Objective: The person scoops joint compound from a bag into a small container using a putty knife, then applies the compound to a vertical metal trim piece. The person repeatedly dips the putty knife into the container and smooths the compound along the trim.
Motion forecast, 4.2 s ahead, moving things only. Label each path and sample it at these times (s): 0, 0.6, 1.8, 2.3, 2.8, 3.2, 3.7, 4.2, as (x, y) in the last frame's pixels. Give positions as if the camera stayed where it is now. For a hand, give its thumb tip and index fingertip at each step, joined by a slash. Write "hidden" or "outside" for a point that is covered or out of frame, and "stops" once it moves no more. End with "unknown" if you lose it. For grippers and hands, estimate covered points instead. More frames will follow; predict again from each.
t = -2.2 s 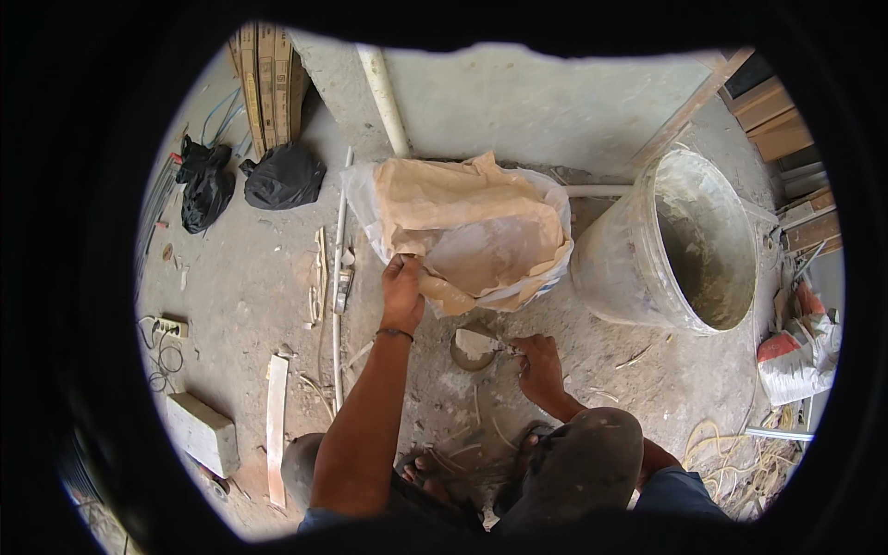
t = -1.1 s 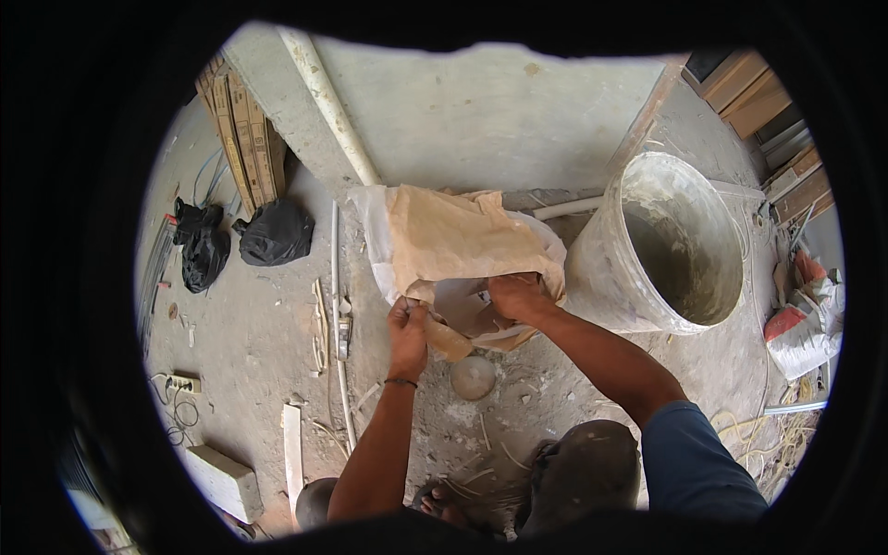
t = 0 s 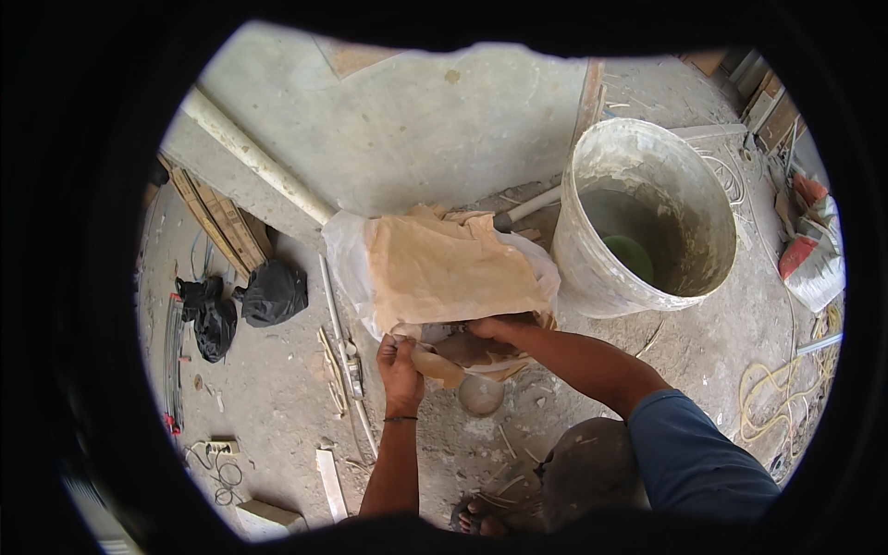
metal putty knife: (455, 327) (456, 324) (512, 394) (508, 388) (513, 393) (497, 394) (487, 306) (480, 299)
left hand: (411, 336)/(413, 332) (407, 334)/(407, 329) (416, 325)/(418, 324) (417, 328)/(419, 326) (417, 328)/(418, 329) (418, 330)/(419, 332) (431, 330)/(433, 333) (429, 336)/(430, 339)
right hand: (465, 325)/(463, 318) (470, 329)/(470, 327) (538, 394)/(530, 386) (527, 389)/(523, 388) (532, 390)/(528, 392) (532, 389)/(522, 383) (501, 332)/(505, 331) (497, 310)/(501, 305)

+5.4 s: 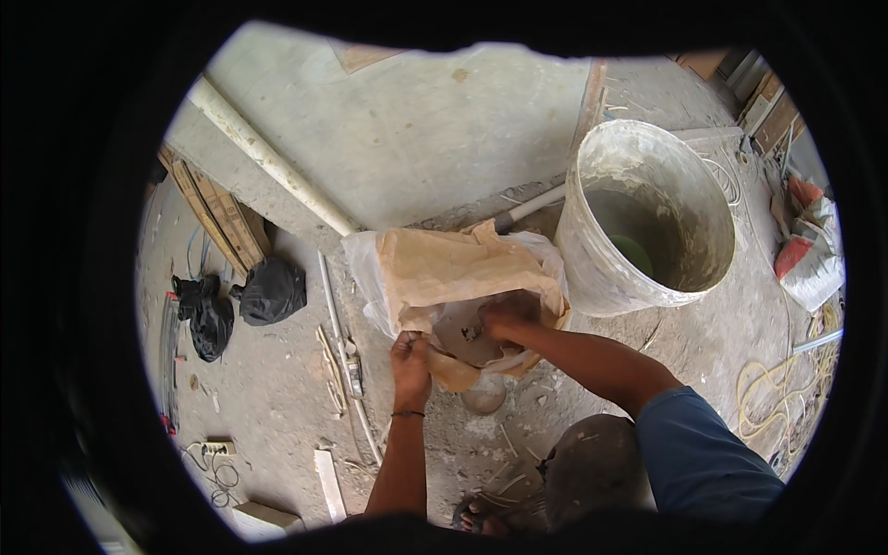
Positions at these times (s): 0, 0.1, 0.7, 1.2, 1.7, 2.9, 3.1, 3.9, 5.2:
metal putty knife: (470, 333) (464, 336) (455, 340) (465, 331) (470, 316) (508, 389) (509, 387) (492, 299) (453, 326)
brown paper bag of joint compound: (463, 300) (461, 300) (461, 299) (462, 295) (463, 291) (452, 289) (452, 290) (461, 284) (446, 285)
left hand: (424, 337)/(424, 341) (423, 337)/(425, 339) (424, 336)/(426, 334) (417, 334)/(418, 333) (417, 326)/(418, 332) (409, 322)/(409, 316) (412, 324)/(411, 319) (433, 329)/(431, 335) (408, 329)/(411, 323)
right hand: (490, 332)/(490, 322) (481, 338)/(480, 332) (463, 343)/(459, 336) (485, 332)/(474, 328) (499, 317)/(490, 311) (543, 399)/(524, 384) (545, 398)/(526, 383) (500, 328)/(502, 325) (467, 323)/(467, 320)

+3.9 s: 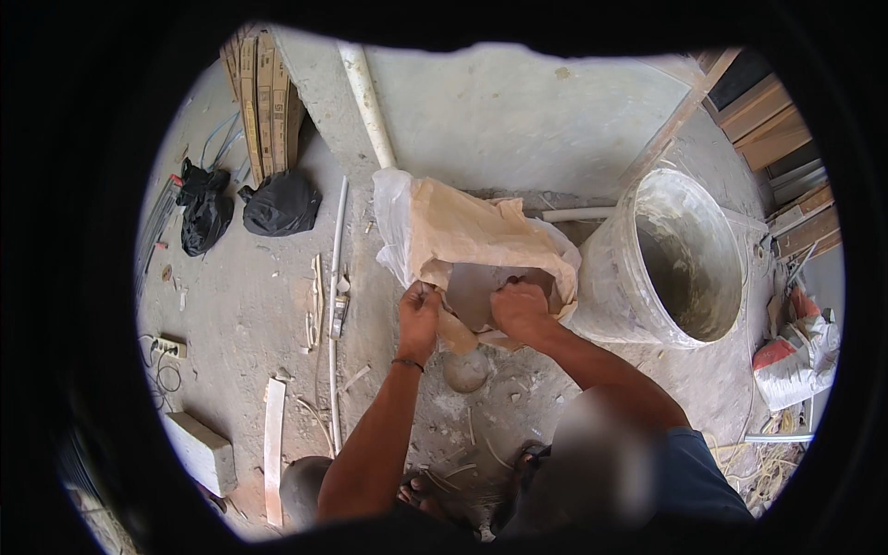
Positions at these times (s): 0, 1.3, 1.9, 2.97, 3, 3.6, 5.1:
metal putty knife: (505, 284) (453, 298) (468, 296) (492, 380) (493, 380) (498, 383) (502, 289)
brown paper bag of joint compound: (483, 259) (469, 255) (464, 263) (458, 257) (458, 257) (460, 259) (484, 260)
left hand: (440, 292)/(437, 298) (418, 284)/(424, 279) (411, 288)/(413, 291) (408, 279)/(410, 279) (407, 279)/(410, 280) (410, 281)/(411, 280) (433, 294)/(433, 298)
right hand: (503, 314)/(505, 312) (468, 300)/(467, 298) (484, 302)/(481, 298) (512, 388)/(506, 387) (512, 388)/(506, 387) (517, 387)/(510, 391) (500, 310)/(502, 292)

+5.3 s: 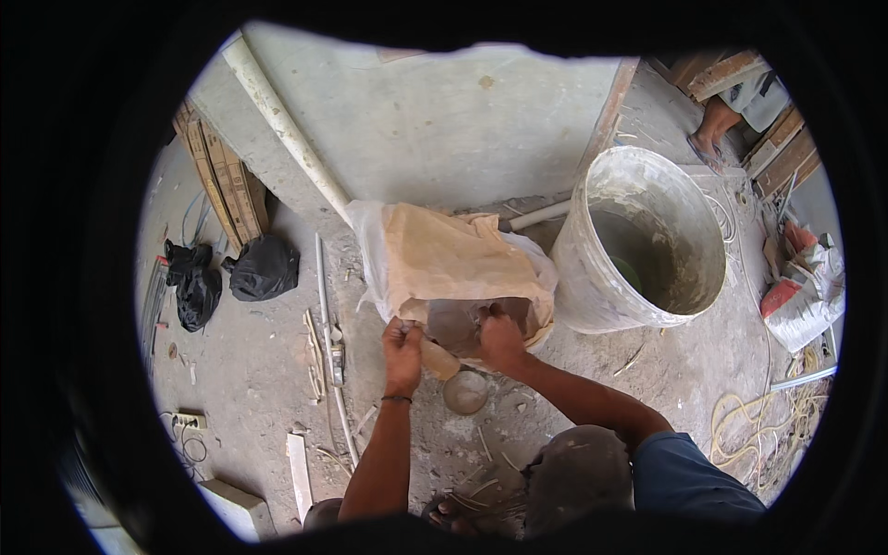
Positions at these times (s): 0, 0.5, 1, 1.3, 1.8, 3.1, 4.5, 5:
metal putty knife: (481, 315) (473, 321) (463, 321) (455, 326) (454, 326) (489, 386) (463, 310) (469, 314)
brown paper bag of joint compound: (459, 282) (462, 280) (460, 283) (457, 284) (454, 282) (441, 283) (448, 271) (443, 281)
left hand: (420, 326)/(420, 328) (426, 327)/(430, 320) (423, 324)/(423, 323) (417, 325)/(418, 320) (415, 322)/(415, 322) (405, 314)/(404, 314) (440, 315)/(438, 314) (423, 326)/(423, 329)
right hand: (478, 336)/(484, 320) (488, 326)/(492, 322) (479, 322)/(478, 315) (470, 322)/(469, 312) (473, 325)/(468, 325) (513, 394)/(509, 383) (475, 324)/(474, 316) (479, 312)/(481, 307)

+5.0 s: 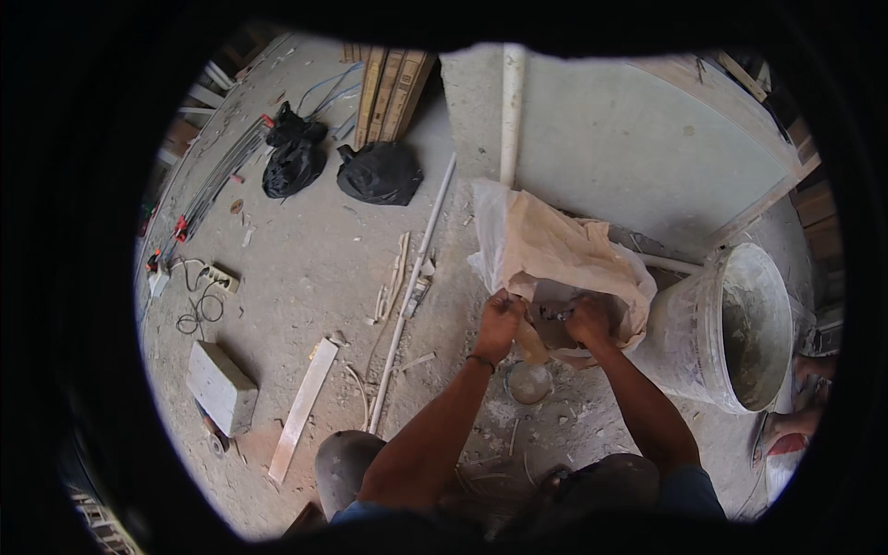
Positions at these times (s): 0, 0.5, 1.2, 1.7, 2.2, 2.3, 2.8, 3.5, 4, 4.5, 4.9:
metal putty knife: (556, 314) (541, 320) (563, 321) (552, 319) (542, 317) (548, 314) (581, 347) (547, 396) (562, 376) (541, 389) (537, 370)
left hand: (525, 304)/(524, 306) (531, 306)/(536, 300) (519, 298)/(519, 295) (530, 303)/(533, 297) (521, 300)/(522, 297) (517, 298)/(517, 296) (513, 283)/(512, 285) (507, 281)/(502, 280) (465, 239)/(449, 230) (472, 252)/(452, 235) (478, 258)/(456, 239)
right hand: (567, 316)/(570, 313) (553, 317)/(553, 307) (578, 326)/(580, 326) (569, 324)/(571, 320) (555, 320)/(553, 320) (563, 321)/(561, 323) (607, 362)/(603, 356) (569, 404)/(563, 412) (580, 381)/(580, 371) (566, 407)/(560, 401) (556, 383)/(551, 376)

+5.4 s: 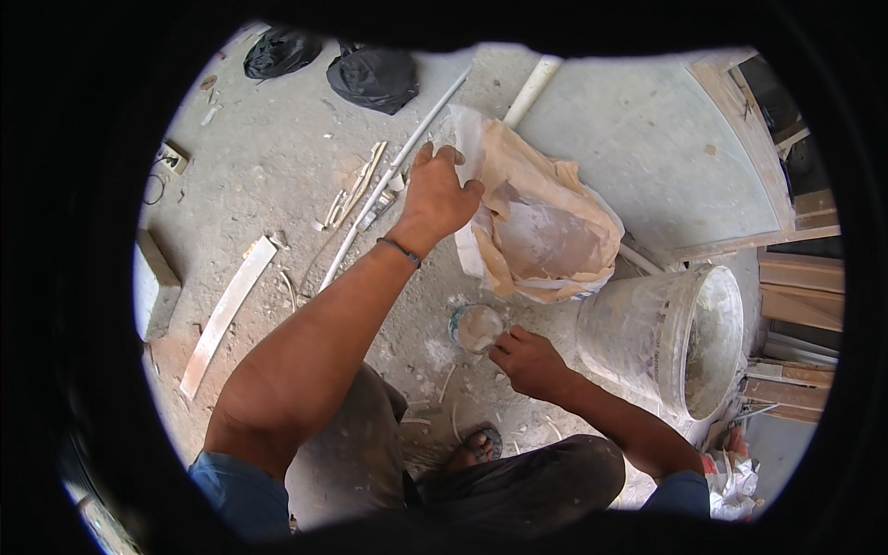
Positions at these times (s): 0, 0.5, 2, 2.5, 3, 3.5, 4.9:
metal putty knife: (488, 337) (495, 320) (492, 341) (476, 330) (501, 340) (483, 334) (476, 344)
right hand: (506, 365)/(500, 358) (508, 336)/(508, 326) (505, 360)/(509, 349) (493, 347)/(490, 341) (514, 343)/(523, 348) (491, 341)/(499, 336) (483, 379)/(485, 359)

